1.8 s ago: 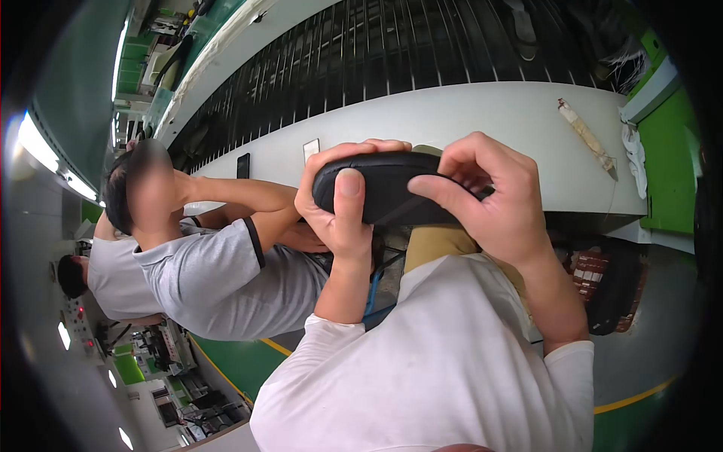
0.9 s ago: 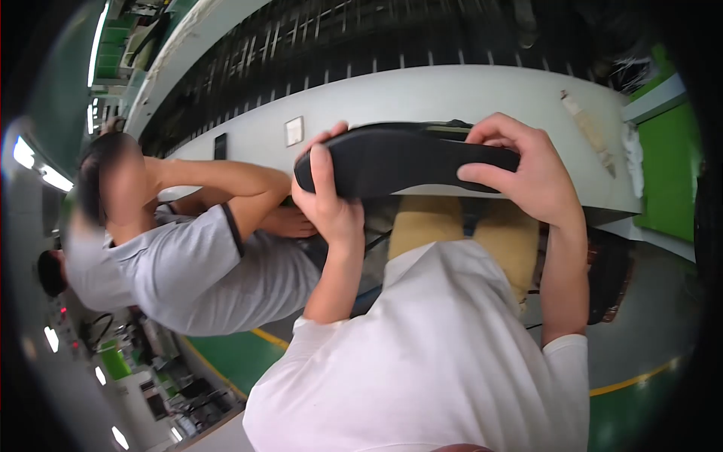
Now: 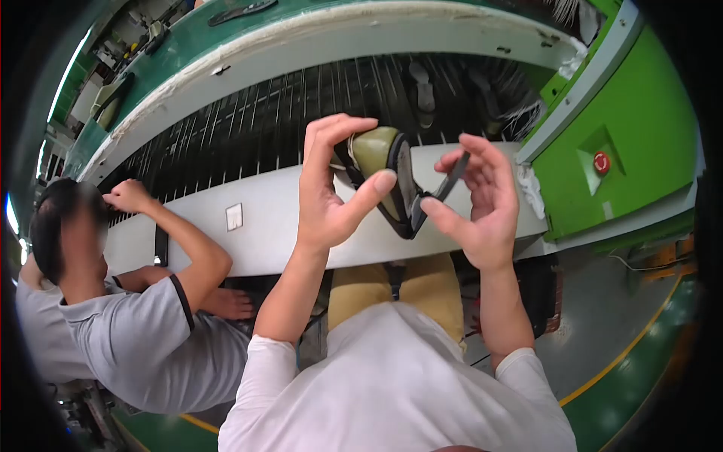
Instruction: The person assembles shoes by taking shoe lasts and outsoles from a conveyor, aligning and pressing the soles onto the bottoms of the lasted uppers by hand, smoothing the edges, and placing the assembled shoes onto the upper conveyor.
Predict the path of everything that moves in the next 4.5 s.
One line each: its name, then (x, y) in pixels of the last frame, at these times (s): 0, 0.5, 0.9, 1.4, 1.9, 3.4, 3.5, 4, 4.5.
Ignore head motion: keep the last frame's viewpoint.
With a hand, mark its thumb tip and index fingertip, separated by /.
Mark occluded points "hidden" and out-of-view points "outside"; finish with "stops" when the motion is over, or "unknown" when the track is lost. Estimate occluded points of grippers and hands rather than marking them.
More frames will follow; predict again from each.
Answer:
olive shoe last with black strapped upper: (382, 175) (400, 176) (408, 177) (411, 182) (397, 200) (346, 211) (343, 214) (331, 228) (329, 226)
black rubber outsole: (432, 199) (434, 190) (440, 190) (443, 193) (419, 216) (358, 236) (356, 239) (341, 253) (335, 252)
left hand: (392, 179)/(368, 126) (420, 202)/(398, 140) (429, 203)/(405, 140) (437, 214)/(412, 145) (441, 245)/(391, 154) (306, 223)/(312, 212) (309, 229)/(313, 217) (311, 250)/(306, 245) (322, 245)/(314, 241)
right hand: (425, 204)/(459, 140) (421, 215)/(443, 152) (427, 214)/(448, 151) (434, 222)/(447, 156) (424, 236)/(429, 184) (385, 226)/(387, 210) (386, 228)/(387, 215) (353, 249)/(352, 239) (348, 244)/(352, 241)

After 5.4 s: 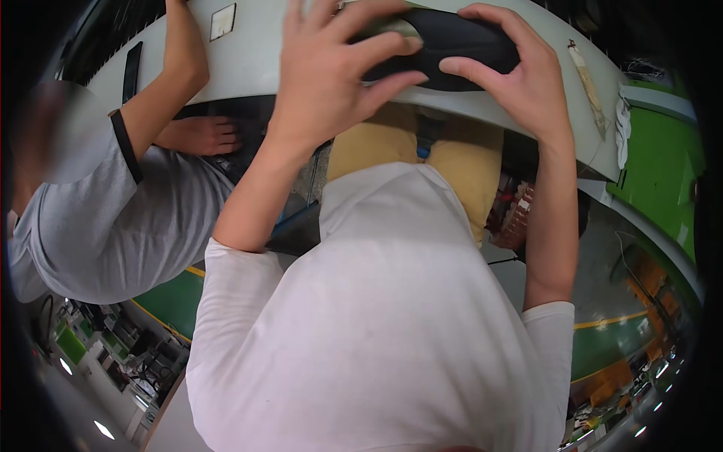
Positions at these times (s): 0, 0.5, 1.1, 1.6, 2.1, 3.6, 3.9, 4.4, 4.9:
olive shoe last with black strapped upper: (427, 28) (456, 20) (511, 6) (488, 42) (498, 49) (506, 43) (496, 30) (484, 12) (433, 30)
black rubber outsole: (429, 75) (446, 71) (449, 27) (460, 74) (469, 79) (489, 79) (483, 68) (438, 23) (425, 71)
left hand: (406, 70)/(398, 45) (431, 58)/(416, 38) (411, 41)/outside (443, 77)/(441, 41) (455, 82)/(436, 55) (478, 81)/(466, 49) (480, 67)/(464, 34) outside/(414, 16) (392, 65)/(394, 42)

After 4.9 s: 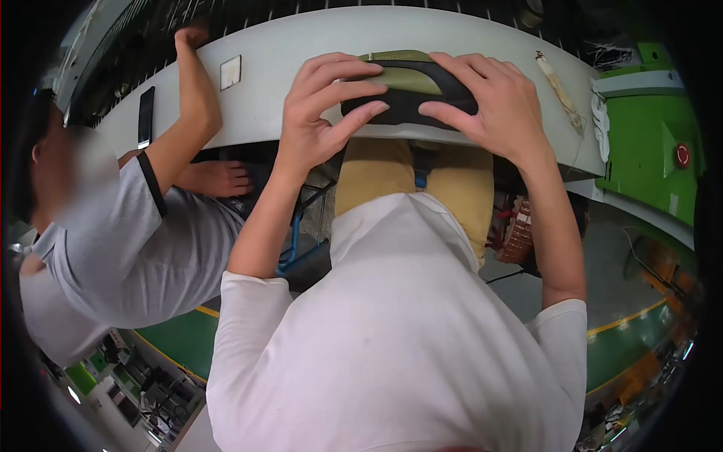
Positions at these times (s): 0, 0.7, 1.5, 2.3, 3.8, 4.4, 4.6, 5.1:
black rubber outsole: (407, 110) (424, 97) hidden hidden hidden hidden hidden hidden
left hand: (379, 108)/(378, 89) (379, 88)/(354, 43) unknown
right hand: (429, 108)/(440, 60) (470, 53)/(488, 70) (612, 149)/(612, 150) (551, 148)/(553, 145) unknown

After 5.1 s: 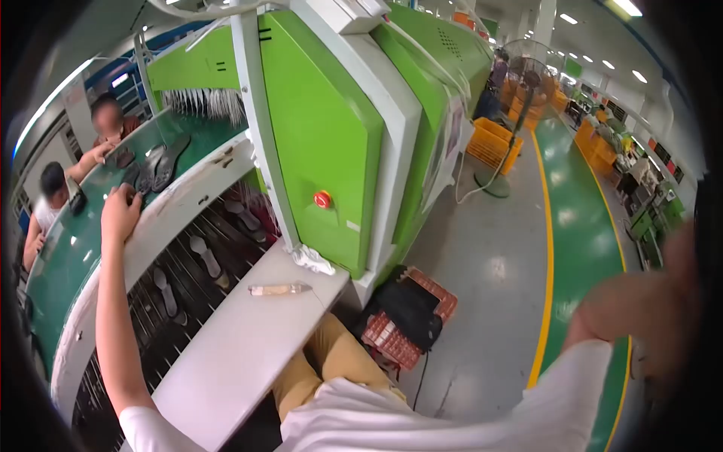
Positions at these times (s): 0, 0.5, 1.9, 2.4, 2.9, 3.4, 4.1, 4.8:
black rubber outsole: (129, 181) (127, 184) (310, 322) (302, 316) (374, 322) (392, 336) (360, 341) (344, 331)
olive shoe last with black strapped upper: (209, 262) (209, 262) (209, 262) (202, 268) (197, 273) (207, 274) (190, 272) (220, 324)
left hand: (137, 196)/(132, 196) (130, 199)/(122, 188) (324, 383)/(312, 374) (327, 376)/(316, 359) (203, 250)/(176, 247) (119, 196)/(128, 201) (196, 247)/(175, 257) (215, 308)/(174, 292)
right hand: (673, 142)/(667, 109) (550, 110)/(552, 99) (307, 334)/(305, 310) (298, 350)/(302, 311) (348, 351)/(368, 323) (375, 358)/(397, 339) (353, 364)/(373, 348) (336, 355)/(352, 337)

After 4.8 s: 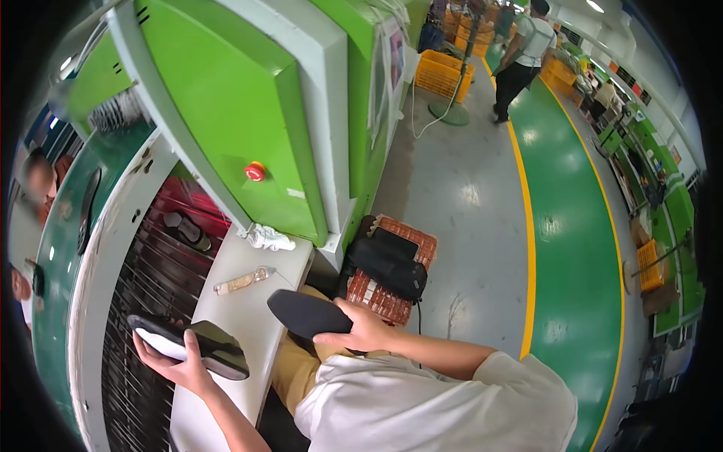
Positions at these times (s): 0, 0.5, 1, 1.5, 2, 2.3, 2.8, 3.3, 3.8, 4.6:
black rubber outsole: (316, 318) (227, 324) (243, 433) (214, 322) (242, 297) (245, 312) (242, 331) (251, 331) (254, 328) (208, 363)
olive shoe last with black strapped upper: (192, 345) (204, 369) (203, 373) (206, 377) (221, 357) (218, 357) (230, 372) (233, 371) (248, 368) (176, 373)
left hand: (180, 331)/(137, 329) (192, 363)/(157, 355) (190, 370)/(162, 362) (185, 376)/(167, 346) (201, 346)/(187, 322) (185, 344)/(177, 333) (196, 353)/(191, 344) (188, 356)/(198, 342) (237, 343)/(226, 333) (172, 358)/(165, 348)
right hand: (317, 343)/(329, 317) (296, 344)/(227, 316) (268, 441)/outside (216, 344)/(196, 297) (236, 304)/(236, 282) (241, 316)/(238, 298) (237, 338)/(234, 314) (253, 345)/(246, 314) (258, 344)/(264, 316) (206, 364)/(202, 347)

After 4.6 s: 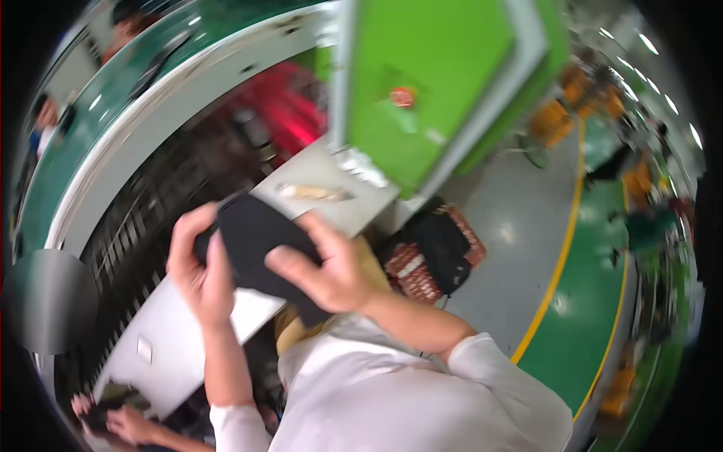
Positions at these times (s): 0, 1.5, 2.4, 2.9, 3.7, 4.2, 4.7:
black rubber outsole: (271, 254) (250, 275) (250, 287) (252, 274) (244, 227) (228, 270) (213, 307)
olive shoe last with black strapped upper: (215, 251) hidden (197, 273) (224, 296) (250, 279) (174, 258) (183, 289)
right hand: (272, 254)/(271, 233) (252, 273)/(269, 272) (254, 277)/(272, 276) (254, 259)/(272, 257) (219, 221)/(238, 208) (249, 253)/(265, 245) (236, 290)/(252, 281)

